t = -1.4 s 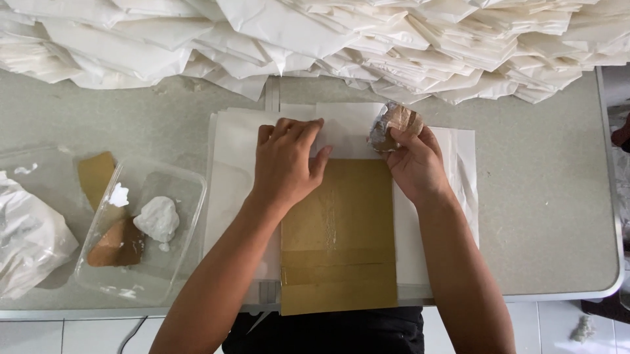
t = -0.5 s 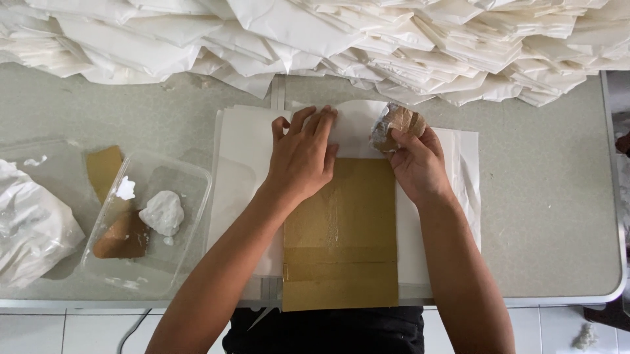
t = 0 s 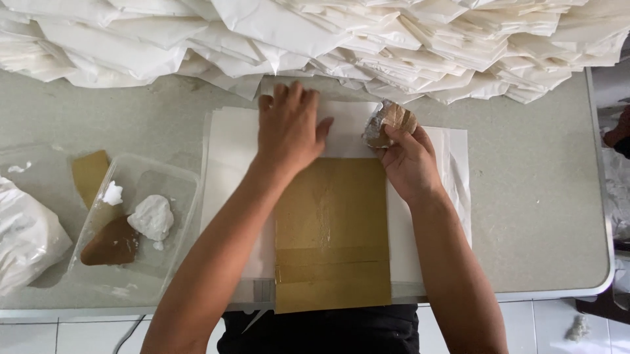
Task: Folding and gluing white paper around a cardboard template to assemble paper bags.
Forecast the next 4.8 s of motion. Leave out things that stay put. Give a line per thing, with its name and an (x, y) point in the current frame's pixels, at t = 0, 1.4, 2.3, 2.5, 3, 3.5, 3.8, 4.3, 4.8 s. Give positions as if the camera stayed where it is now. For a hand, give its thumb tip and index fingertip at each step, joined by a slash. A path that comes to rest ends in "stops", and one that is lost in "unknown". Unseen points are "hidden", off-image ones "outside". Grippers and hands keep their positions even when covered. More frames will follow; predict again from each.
small brown cardboard glue spreader: (389, 124) (427, 113) (425, 114) (422, 113) (420, 114) stops
left hand: (327, 118)/(312, 100) (374, 159)/(380, 137) (330, 143)/(325, 131) (296, 154)/(284, 149) (310, 152)/(303, 103) (320, 149)/(304, 104) (321, 143)/(307, 108) (321, 110)/(319, 108) (321, 115)/(321, 116)
right hand: (388, 129)/(389, 118) (433, 112)/(429, 112) (431, 113)/(427, 114) (429, 113)/(427, 116) (428, 113)/(427, 114) (419, 116)/(423, 116) stops

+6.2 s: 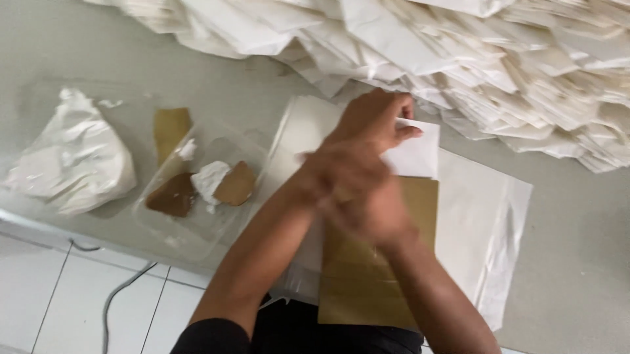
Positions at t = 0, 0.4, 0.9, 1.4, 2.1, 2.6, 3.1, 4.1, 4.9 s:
tan rectangular cardboard template: (378, 251) (378, 251) (378, 251) (378, 251) (378, 251) (378, 251) (378, 251) (383, 232) (390, 230)
white paper bag: (406, 152) (421, 142) (428, 158) (412, 146) (406, 149) (402, 151) (402, 143) (412, 144) (447, 150)
left hand: (417, 129)/(405, 118) (414, 173)/(417, 104) (427, 234)/(413, 195) (407, 247)/(412, 216) (405, 233)/(411, 207) (396, 217)/(390, 192) (355, 175)/(339, 150) (374, 159)/(374, 160) (432, 142)/(427, 145)
right hand: (311, 193)/(313, 179) (437, 98)/(432, 91) (389, 107)/(391, 123) (377, 101)/(400, 117) (363, 134)/(401, 169) (381, 168)/(385, 159) (374, 181)/(389, 173) (425, 171)/(423, 168) (433, 166)/(443, 166)

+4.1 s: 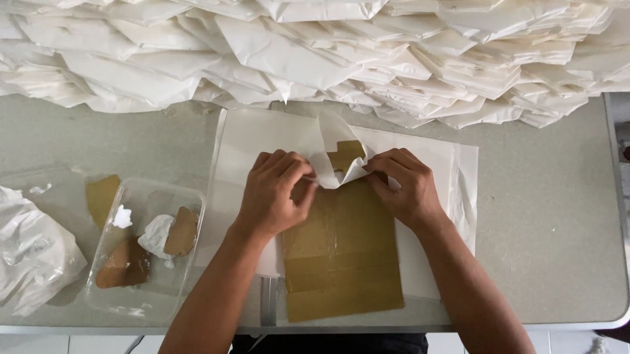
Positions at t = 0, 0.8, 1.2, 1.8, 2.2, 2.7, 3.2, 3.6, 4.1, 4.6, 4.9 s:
white paper bag: (335, 159) (365, 154) (375, 159) (337, 152) (333, 165) (330, 167) (332, 170) (335, 164) (340, 156) (337, 167) (336, 170)
left hand: (313, 176)/(312, 178) (362, 146)/(359, 150) (379, 148)/(370, 140) (307, 175)/(301, 167) (302, 174)/(301, 182) (293, 181)/(302, 187) (295, 187)/(311, 191) (341, 202)/(330, 189) (351, 190)/(363, 196) (316, 175)/(317, 170) (315, 196)/(316, 178)
right hand: (370, 172)/(366, 170) (377, 165)/(385, 163) (375, 165)/(379, 158) (379, 166)/(375, 160) (375, 172)/(371, 172) (377, 177)/(367, 180) (372, 183)/(364, 186) (369, 183)/(363, 183) (383, 172)/(373, 166) (368, 185)/(364, 186) (353, 198)/(360, 196)

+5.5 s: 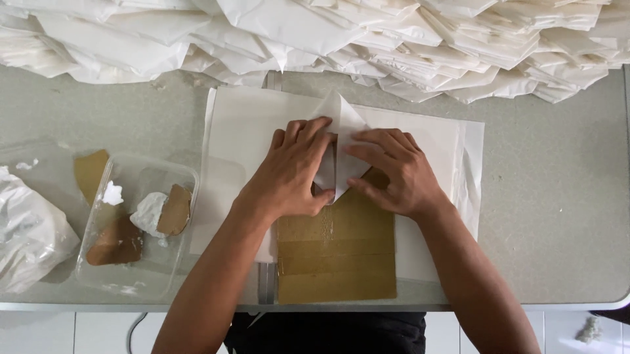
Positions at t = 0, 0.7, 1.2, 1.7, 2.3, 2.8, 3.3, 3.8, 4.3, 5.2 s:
white paper bag: (338, 147) (341, 146) (338, 141) (339, 141) (334, 140) (336, 138) (334, 140) (328, 142) (331, 137) (341, 172)
left hand: (329, 199)/(331, 142) (339, 206)/(344, 117) (342, 207)/(345, 119) (341, 209)/(345, 119) (341, 209)/(345, 117) (338, 210)/(345, 114) (339, 211)/(332, 95) (338, 209)/(328, 97) (347, 209)/(318, 101) (361, 262)/(344, 191)
right hand: (344, 181)/(345, 152) (347, 189)/(344, 155) (355, 169)/(365, 135) (386, 152)/(385, 132) (367, 179)/(378, 132) (364, 159)/(366, 128) (350, 119)/(339, 95) (347, 125)/(334, 99) stops

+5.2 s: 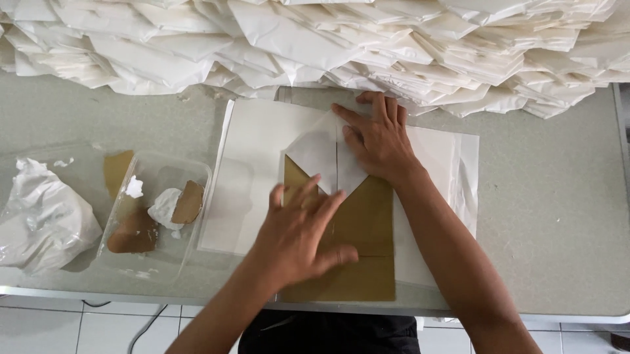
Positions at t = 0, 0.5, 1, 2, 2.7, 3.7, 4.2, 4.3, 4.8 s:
small brown cardboard glue spreader: (188, 203) (188, 203) (188, 203) (188, 203) (188, 203) (319, 147) (352, 179) stops
left hand: (358, 253)/(344, 190) (329, 139)/(333, 119) (333, 139)/(343, 116) (341, 144)/(342, 111) (346, 140)/(335, 97) (333, 163)/(349, 124) (325, 164)/(345, 148) stops
right hand: (349, 129)/(335, 107) (350, 128)/(339, 103) (327, 167)/(341, 124) (367, 146)/(356, 128) (195, 230)/(180, 209) (317, 158)/(321, 142) (348, 179)/(348, 186) (345, 182)/(346, 186) (342, 179)/(339, 182)

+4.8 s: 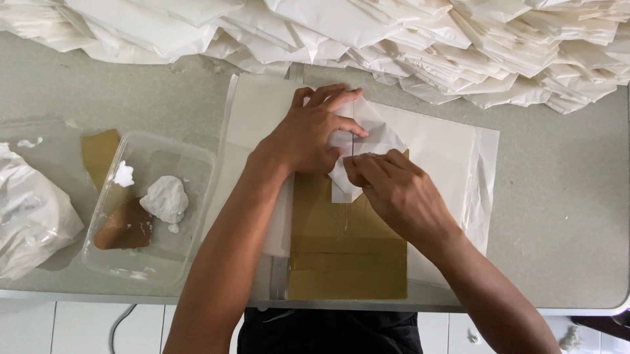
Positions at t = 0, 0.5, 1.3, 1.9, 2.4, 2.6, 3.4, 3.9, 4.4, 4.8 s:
small brown cardboard glue spreader: (361, 171) (357, 186) (352, 188) (263, 183) (193, 204) stops
left hand: (336, 156)/(361, 138) (337, 156)/(360, 137) (335, 151)/(360, 134) (358, 146)/(371, 115) (341, 146)/(368, 112) (340, 148)/(366, 112) (338, 153)/(348, 68) (336, 154)/(336, 114) (338, 149)/(355, 132) (338, 150)/(361, 134)
right hand: (361, 174)/(357, 176) (356, 190)/(354, 190) (355, 196)/(354, 199) (279, 201)/(279, 194) (180, 215)/(191, 224) (259, 186)/(251, 193) (365, 98)/(352, 83) (362, 90)/(350, 86) (360, 84)/(351, 80) (363, 86)/(347, 74)

